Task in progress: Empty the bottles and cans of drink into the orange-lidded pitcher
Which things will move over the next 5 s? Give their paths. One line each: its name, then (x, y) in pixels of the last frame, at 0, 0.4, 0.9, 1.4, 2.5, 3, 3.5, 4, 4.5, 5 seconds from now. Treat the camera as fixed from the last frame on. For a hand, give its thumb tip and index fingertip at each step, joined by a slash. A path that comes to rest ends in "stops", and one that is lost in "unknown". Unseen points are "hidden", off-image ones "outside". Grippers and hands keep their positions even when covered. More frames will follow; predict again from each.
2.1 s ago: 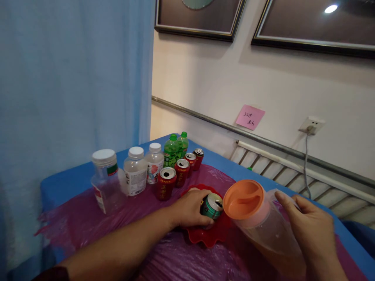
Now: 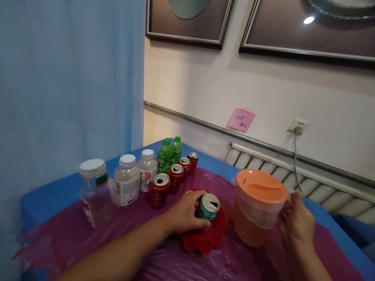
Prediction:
green drink can: (207, 208) (207, 209) (206, 206) (207, 203) (250, 237) (327, 232) (322, 227) (316, 230) stops
red drink can: (159, 191) (159, 191) (159, 191) (159, 191) (159, 191) (159, 191) (159, 191) (159, 191) (154, 186) (214, 179)
left hand: (208, 229)/(212, 201) (207, 227)/(213, 199) (206, 222)/(211, 191) (209, 214)/(211, 190) (217, 221)/(218, 194) (210, 208)/(212, 191) (211, 213)/(213, 201) (211, 221)/(217, 216) (209, 212)/(210, 207) unknown
right hand: (293, 192)/(290, 206) (295, 194)/(289, 209) (299, 195)/(283, 196) (328, 199)/(344, 203) (253, 242)/(268, 219) (323, 223)/(346, 228) (316, 218)/(339, 226) (222, 265)/(219, 248) (148, 190)/(159, 179) (211, 189)/(227, 169)

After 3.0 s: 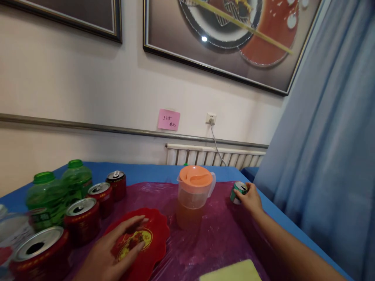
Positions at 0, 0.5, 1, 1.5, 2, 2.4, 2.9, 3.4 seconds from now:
red drink can: (44, 259) (44, 259) (44, 259) outside (128, 212) (147, 228) (143, 228) (143, 229)
left hand: (142, 243)/(143, 219) (144, 248)/(147, 229) (145, 258)/(151, 246) (147, 245)/(149, 237) unknown
right hand: (235, 189)/(244, 184) (232, 187)/(243, 185) outside outside/(31, 262) (126, 226)/(137, 194) (145, 233)/(158, 202) (135, 243)/(156, 206) (139, 242)/(155, 206)

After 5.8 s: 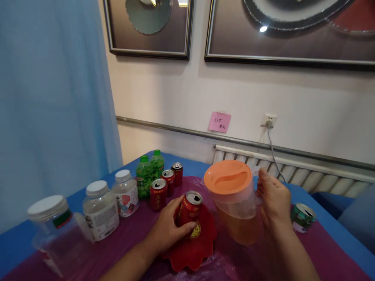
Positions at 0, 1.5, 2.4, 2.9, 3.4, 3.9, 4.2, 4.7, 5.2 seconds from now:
clear pitcher with orange lid: (236, 202) (243, 219) (242, 222) stops
red drink can: (189, 209) (192, 219) (193, 222) stops
left hand: (194, 223)/(190, 199) (195, 242)/(196, 208) (196, 246)/(197, 213) (197, 246)/(198, 212) (197, 247)/(199, 212) (198, 249)/(199, 213) stops
right hand: (260, 171)/(261, 188) (248, 180)/(257, 195) (245, 183)/(257, 200) (245, 184)/(257, 201) (246, 185)/(257, 200) stops

